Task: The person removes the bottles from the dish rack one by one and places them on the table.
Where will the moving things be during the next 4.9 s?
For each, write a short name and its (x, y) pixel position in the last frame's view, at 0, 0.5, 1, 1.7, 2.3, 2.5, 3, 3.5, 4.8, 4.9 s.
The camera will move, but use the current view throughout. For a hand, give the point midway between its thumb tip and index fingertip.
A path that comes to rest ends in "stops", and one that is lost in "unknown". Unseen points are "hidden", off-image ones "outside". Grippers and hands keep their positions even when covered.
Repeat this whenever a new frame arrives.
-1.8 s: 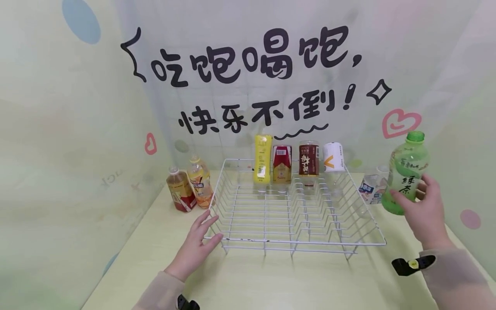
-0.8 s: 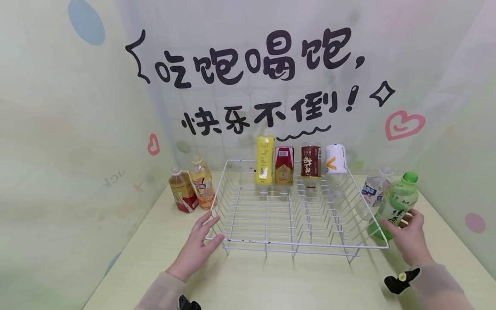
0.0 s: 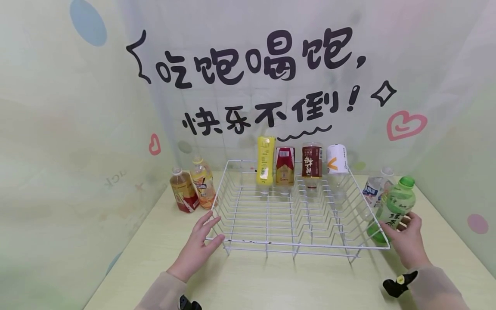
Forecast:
green tea bottle: (392, 211) (391, 211) (390, 209) (389, 209) (391, 200) stops
right hand: (386, 216) (384, 216) (384, 215) (389, 214) (431, 202) (435, 189) (371, 153) (344, 152) (335, 164) (334, 164)

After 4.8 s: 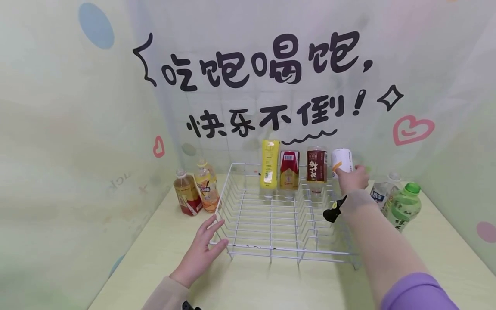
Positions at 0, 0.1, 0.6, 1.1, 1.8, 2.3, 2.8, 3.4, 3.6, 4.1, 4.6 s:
clear bottle with white label and orange V: (343, 168) (342, 168) (343, 169) (343, 169) (344, 168) (349, 166) (348, 159) (335, 155) (330, 158) (314, 170) (299, 183)
right hand: (340, 168) (339, 168) (338, 171) (337, 173) (338, 173) (341, 170) (340, 161) (327, 159) (326, 163) (313, 172) (296, 183)

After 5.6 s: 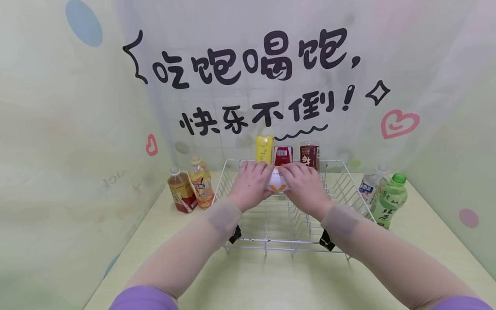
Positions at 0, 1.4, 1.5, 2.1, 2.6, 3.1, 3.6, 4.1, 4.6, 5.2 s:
clear bottle with white label and orange V: (279, 179) (256, 167) (251, 167) (222, 163) (189, 168) (168, 182) (160, 192) (176, 199) (193, 199) (201, 198)
left hand: (267, 179) (242, 173) (239, 173) (216, 173) (183, 177) (164, 191) (158, 198) (170, 206) (186, 208) (193, 208)
right hand: (274, 180) (290, 180) (294, 182) (320, 193) (336, 204) (351, 218) (353, 226) stops

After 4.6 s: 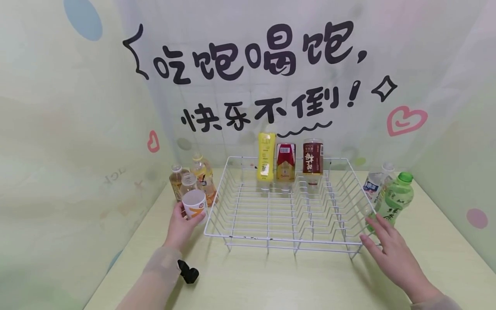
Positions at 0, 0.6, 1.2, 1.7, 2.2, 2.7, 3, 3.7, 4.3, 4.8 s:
clear bottle with white label and orange V: (193, 200) (202, 198) (202, 196) (203, 194) (207, 193) stops
left hand: (188, 206) (194, 206) (196, 203) (196, 202) (186, 208) (164, 182) (196, 163) (244, 150) (249, 152) (251, 158)

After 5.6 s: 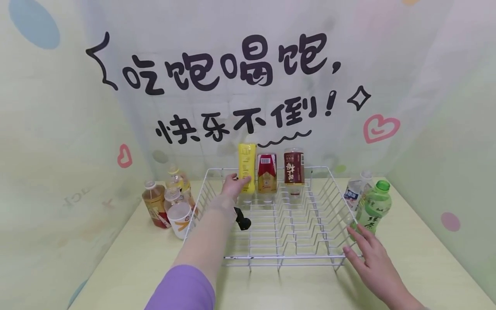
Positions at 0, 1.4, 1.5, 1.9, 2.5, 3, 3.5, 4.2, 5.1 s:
yellow-label bottle: (246, 170) (242, 168) (242, 168) (239, 164) (237, 157) (243, 156) (247, 160) (255, 171) (268, 194)
left hand: (236, 175) (239, 177) (239, 176) (236, 173) (233, 168) (235, 168) (235, 172) (236, 180) (244, 194)
right hand: (338, 236) (338, 236) (338, 236) (338, 235) (338, 236) (338, 236) (338, 235) (331, 224) (281, 195)

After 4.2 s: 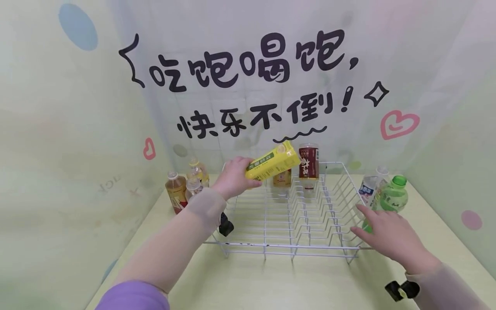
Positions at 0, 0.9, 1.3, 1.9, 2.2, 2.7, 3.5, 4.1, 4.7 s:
yellow-label bottle: (271, 164) (283, 183) (280, 192) (280, 200) (280, 202) (291, 201) (325, 202) (370, 200) (418, 216)
left hand: (252, 173) (260, 186) (265, 194) (266, 202) (268, 203) (250, 209) (213, 230) stops
right hand: (345, 217) (296, 187) (278, 193) (277, 201) (278, 202) (293, 205) (329, 207) (364, 208) (404, 219)

